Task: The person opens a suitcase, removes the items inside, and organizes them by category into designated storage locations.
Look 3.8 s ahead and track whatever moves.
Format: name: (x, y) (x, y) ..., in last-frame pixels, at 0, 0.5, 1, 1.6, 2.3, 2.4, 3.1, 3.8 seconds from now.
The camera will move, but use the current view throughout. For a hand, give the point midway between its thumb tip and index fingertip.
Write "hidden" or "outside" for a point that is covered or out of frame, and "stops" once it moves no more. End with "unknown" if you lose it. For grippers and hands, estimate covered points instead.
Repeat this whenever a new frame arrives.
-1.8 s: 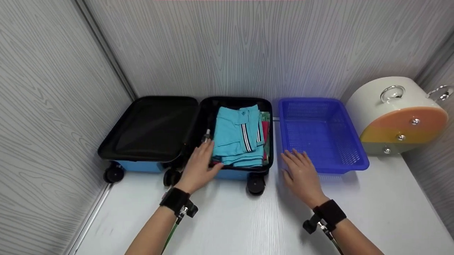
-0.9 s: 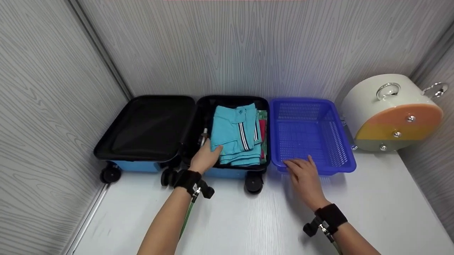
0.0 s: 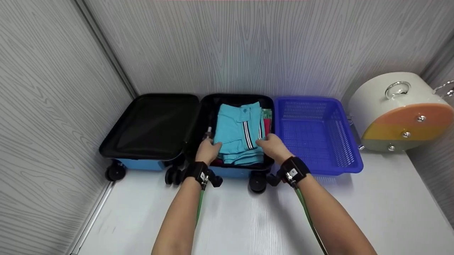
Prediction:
turquoise folded shorts: (240, 133) (239, 132) (239, 130) (281, 116) (308, 128) (307, 129) (308, 137) (305, 136)
left hand: (214, 137) (213, 136) (216, 133) (255, 119) (291, 130) (290, 131) (295, 133) (259, 121)
right hand: (257, 136) (252, 137) (254, 132) (294, 123) (324, 132) (323, 133) (328, 136) (299, 126)

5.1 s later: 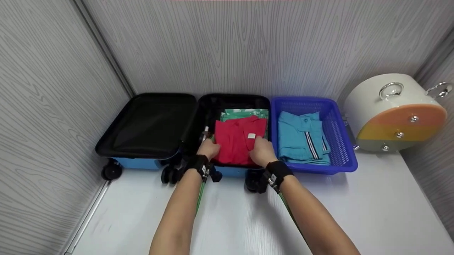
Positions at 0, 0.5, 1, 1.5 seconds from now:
left hand: (215, 143) (217, 146) (218, 137) (218, 127)
right hand: (251, 143) (249, 142) (253, 138) (254, 130)

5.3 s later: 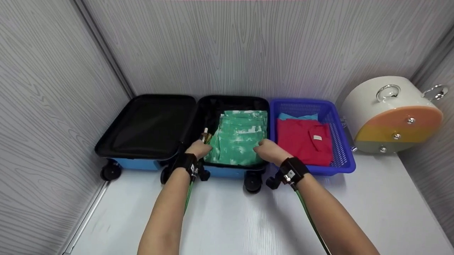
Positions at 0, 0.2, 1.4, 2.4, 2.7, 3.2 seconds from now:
green and white folded garment: (240, 138) (240, 138) (237, 130) (231, 135) (232, 136) (232, 131)
left hand: (205, 141) (212, 149) (207, 129) (198, 135) (200, 139) (206, 131)
right hand: (252, 146) (252, 140) (247, 149) (251, 136) (249, 140) (252, 129)

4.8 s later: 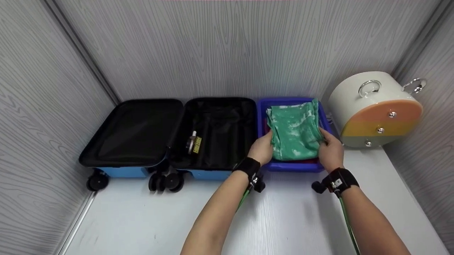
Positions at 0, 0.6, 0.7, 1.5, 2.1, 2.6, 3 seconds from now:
left hand: (268, 132) (270, 144) (269, 147) (268, 147) (268, 141) (256, 145) (236, 160)
right hand: (319, 131) (317, 137) (317, 141) (314, 148) (312, 144) (351, 98) (365, 80)

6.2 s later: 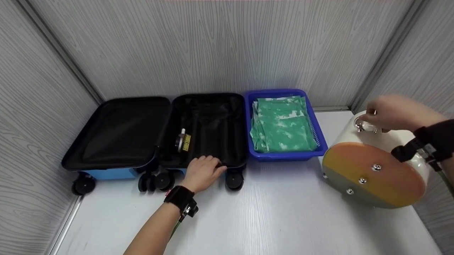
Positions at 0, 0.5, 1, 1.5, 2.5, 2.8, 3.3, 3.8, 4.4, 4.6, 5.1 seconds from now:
cream round drawer organizer: (376, 163) (376, 183) (347, 189) (338, 190) stops
orange drawer with silver knob: (376, 165) (376, 165) (376, 165) (376, 165) (302, 180) (303, 179) (295, 182) (286, 182) stops
left hand: (219, 163) (219, 163) (219, 163) (219, 163) (295, 172) (296, 172) (280, 174) (258, 174) (250, 167) (234, 153) (187, 130)
right hand: (359, 119) (348, 124) (323, 128) (318, 132) (337, 166) stops

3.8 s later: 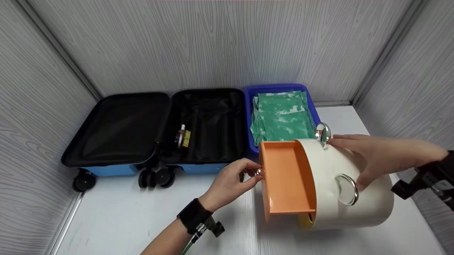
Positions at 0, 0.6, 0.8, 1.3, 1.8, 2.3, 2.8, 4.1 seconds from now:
small round cosmetic jar: (179, 138) (179, 138) (179, 138) hidden hidden hidden hidden (259, 129)
left hand: (258, 170) (250, 163) (234, 149) (187, 126) (179, 133) (180, 132) (177, 133) (251, 126)

